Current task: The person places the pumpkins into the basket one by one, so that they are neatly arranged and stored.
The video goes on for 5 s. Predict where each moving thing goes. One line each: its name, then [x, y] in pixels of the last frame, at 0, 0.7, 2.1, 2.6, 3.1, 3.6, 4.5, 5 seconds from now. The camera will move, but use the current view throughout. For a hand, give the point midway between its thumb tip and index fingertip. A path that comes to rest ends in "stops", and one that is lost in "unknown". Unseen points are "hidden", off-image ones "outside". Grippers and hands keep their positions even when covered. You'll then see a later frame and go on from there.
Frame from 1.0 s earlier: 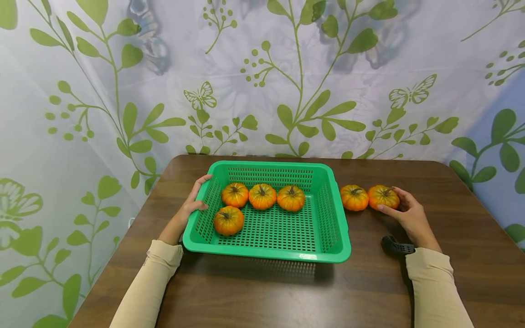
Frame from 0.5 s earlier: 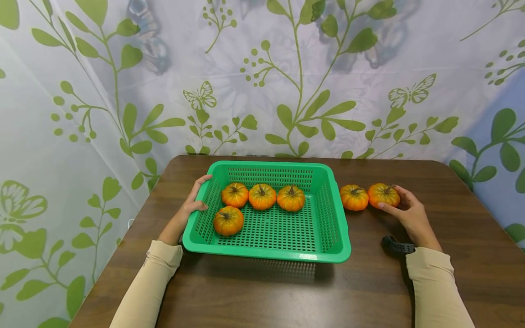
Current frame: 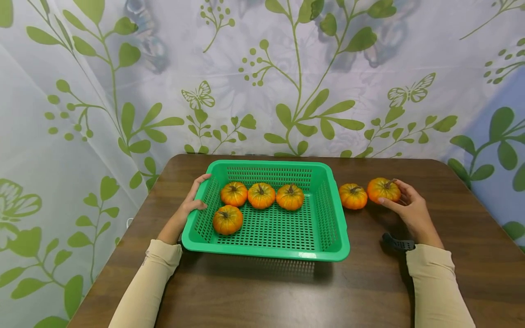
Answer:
small orange pumpkin: [383, 190] [384, 180] [360, 184] [354, 187] [337, 190] [325, 194] [299, 202] [286, 205]
right hand: [393, 188] [394, 178] [369, 184] [361, 186] [345, 190] [331, 193] [303, 201] [290, 204]

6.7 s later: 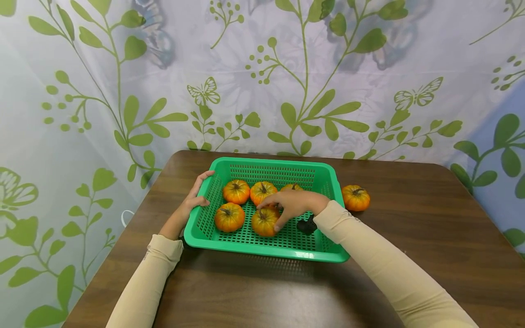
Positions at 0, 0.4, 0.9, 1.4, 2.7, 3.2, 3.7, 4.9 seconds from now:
right hand: [269, 219] [266, 217] [265, 216] [268, 208] [304, 181] [325, 174] [348, 171] [373, 175]

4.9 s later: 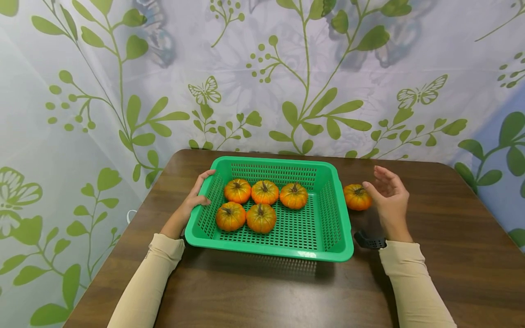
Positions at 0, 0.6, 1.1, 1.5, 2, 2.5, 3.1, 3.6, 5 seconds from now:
small orange pumpkin: [357, 198] [357, 198] [357, 198] [357, 198] [357, 197] [358, 194] [361, 188] [363, 182] [346, 190]
right hand: [375, 175] [371, 182] [368, 189] [363, 192] [363, 193] [366, 190] [369, 184] [372, 179] [354, 186]

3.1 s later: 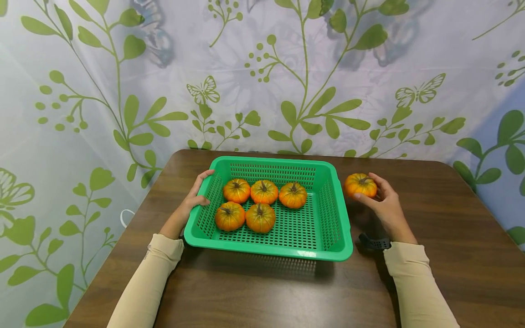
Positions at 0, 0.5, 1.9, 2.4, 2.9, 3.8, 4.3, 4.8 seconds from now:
small orange pumpkin: [360, 187] [362, 181] [346, 188] [338, 193] [328, 198] [305, 205] [295, 209] [292, 213]
right hand: [368, 183] [371, 178] [353, 185] [344, 192] [332, 198] [308, 205] [298, 208] [296, 213]

